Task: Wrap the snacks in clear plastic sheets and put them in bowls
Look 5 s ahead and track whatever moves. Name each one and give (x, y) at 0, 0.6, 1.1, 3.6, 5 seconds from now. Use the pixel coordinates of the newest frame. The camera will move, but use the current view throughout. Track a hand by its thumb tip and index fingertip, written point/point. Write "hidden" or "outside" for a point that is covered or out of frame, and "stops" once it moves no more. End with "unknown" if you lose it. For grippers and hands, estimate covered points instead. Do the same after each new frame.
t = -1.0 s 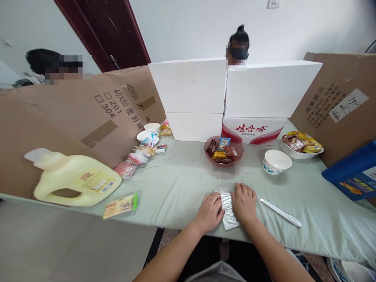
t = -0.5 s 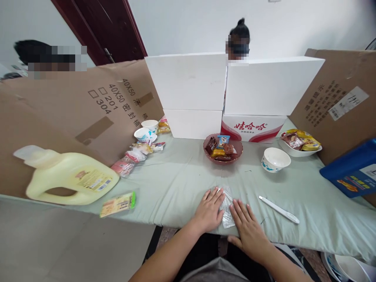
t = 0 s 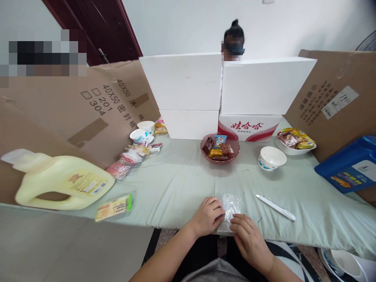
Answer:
clear plastic sheet: (230, 211) (228, 204) (223, 206) hidden hidden
clear plastic sheet: (139, 150) (139, 150) (139, 150) hidden (228, 195)
yellow snack packet: (139, 150) (139, 150) (139, 150) hidden (226, 197)
left hand: (222, 217)/(226, 216) (222, 211)/(224, 211) (215, 211)/(222, 208) (147, 148)/(149, 148) (215, 202)/(216, 192)
right hand: (236, 229)/(230, 228) (234, 203)/(233, 196) (221, 216)/(222, 197) unknown

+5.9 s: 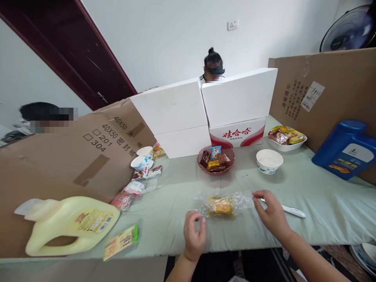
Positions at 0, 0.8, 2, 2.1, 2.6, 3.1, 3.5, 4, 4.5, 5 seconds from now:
clear plastic sheet: (223, 205) (213, 200) (222, 215) (224, 218) (237, 217) (232, 209) (229, 208) (226, 208) (222, 207) (229, 207)
yellow snack packet: (222, 205) (218, 204) (213, 163) stops
left hand: (203, 218)/(202, 216) (229, 230)/(232, 230) (234, 215)/(232, 202) (232, 222)/(230, 205) (219, 260)/(226, 259) (201, 216)/(202, 219) (202, 205)/(202, 204) (212, 200)/(206, 200) (201, 199)/(203, 195) (230, 216)/(226, 196)
right hand: (254, 200)/(252, 198) (228, 202)/(220, 199) (244, 203)/(238, 196) (245, 208)/(240, 201) (275, 247)/(262, 233) (261, 217)/(259, 219) (253, 196)/(254, 189) (236, 206)/(233, 194) (236, 206)/(232, 194) (237, 203)/(236, 188)

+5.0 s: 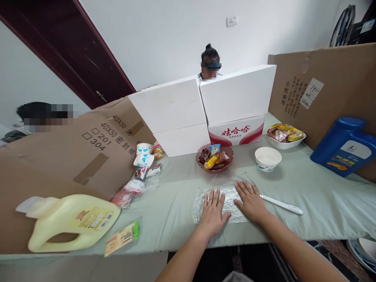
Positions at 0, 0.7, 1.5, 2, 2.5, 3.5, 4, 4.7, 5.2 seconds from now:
clear plastic sheet: (227, 204) (226, 204) (225, 197) (224, 196) (223, 193) (230, 209) (229, 214) (231, 211) (230, 210)
left hand: (229, 213)/(224, 194) (200, 225)/(206, 221) (198, 195)/(200, 194) (200, 194)/(201, 192) (221, 207)/(214, 191) (232, 225)/(236, 209) (221, 212)/(226, 205) (231, 220)/(233, 204) (224, 201)/(227, 197)
right hand: (235, 200)/(234, 186) (253, 226)/(247, 213) (250, 192)/(251, 196) (247, 187)/(248, 187) (230, 205)/(229, 188) (242, 223)/(238, 225) (228, 197)/(227, 193) (241, 221)/(234, 208) (233, 247)/(228, 217)

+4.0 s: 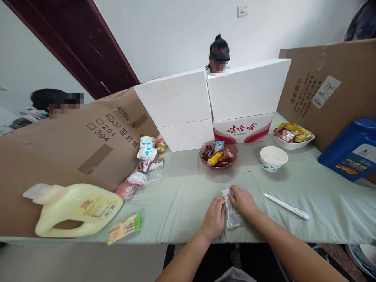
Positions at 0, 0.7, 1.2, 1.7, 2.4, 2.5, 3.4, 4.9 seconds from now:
clear plastic sheet: (232, 211) (234, 209) (233, 208) (236, 217) (235, 208) (234, 207) (232, 204) (274, 157)
left hand: (224, 210)/(229, 202) (233, 217)/(236, 202) (226, 198)/(230, 194) (235, 205)/(237, 200) (229, 203)/(234, 201) (228, 201)/(234, 198) (229, 205)/(228, 192) (199, 183)/(200, 177)
right hand: (231, 195)/(230, 191) (244, 219)/(237, 206) (234, 244)/(231, 214) (241, 239)/(232, 225) (239, 200)/(239, 202) (238, 200)/(238, 203) (237, 213)/(231, 210) (245, 222)/(244, 223)

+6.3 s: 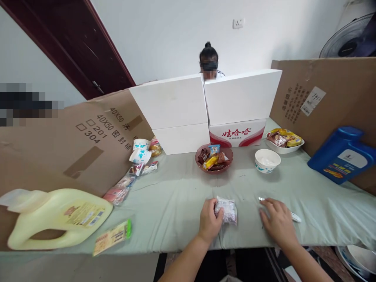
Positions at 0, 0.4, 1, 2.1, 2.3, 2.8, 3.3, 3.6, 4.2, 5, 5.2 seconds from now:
clear plastic sheet: (226, 211) (223, 210) (227, 213) (228, 215) (226, 213) (225, 210) (226, 218) stops
red and white snack packet: (226, 211) (223, 211) (228, 213) (225, 217) (225, 217) (225, 217) (225, 217) (225, 217) (224, 218) (223, 162) (223, 162)
right hand: (262, 209)/(260, 205) (235, 210)/(229, 209) (243, 218)/(246, 196) (258, 206)/(256, 203) (247, 222)/(245, 218) (236, 221)/(232, 211) (234, 239)/(232, 243) (226, 208)/(221, 199) (230, 206)/(226, 197) (231, 209)/(226, 197) (228, 214)/(225, 197)

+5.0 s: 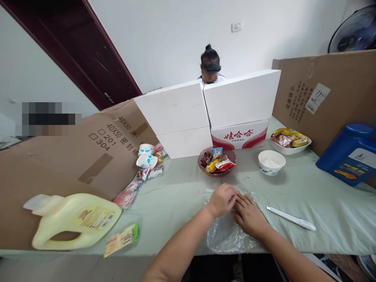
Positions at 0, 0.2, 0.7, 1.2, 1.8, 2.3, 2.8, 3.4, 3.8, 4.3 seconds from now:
clear plastic sheet: (230, 224) (228, 223) (227, 221) (228, 230) (237, 234) (241, 238) (237, 238) (236, 230) (231, 226) (228, 217)
left hand: (234, 194)/(237, 190) (227, 213)/(227, 199) (206, 256)/(209, 234) (199, 244)/(200, 245) (209, 238)/(213, 239) (215, 254)/(219, 257) (215, 261)/(219, 264) (214, 240)/(213, 240) (206, 219)/(203, 219) (198, 200)/(199, 200)
right hand: (234, 213)/(229, 201) (232, 218)/(228, 200) (250, 249)/(243, 225) (257, 264)/(246, 241) (250, 206)/(249, 201) (259, 203)/(251, 199) (230, 231)/(224, 217) (234, 265)/(224, 236) (248, 226)/(247, 229) (254, 211)/(252, 206)

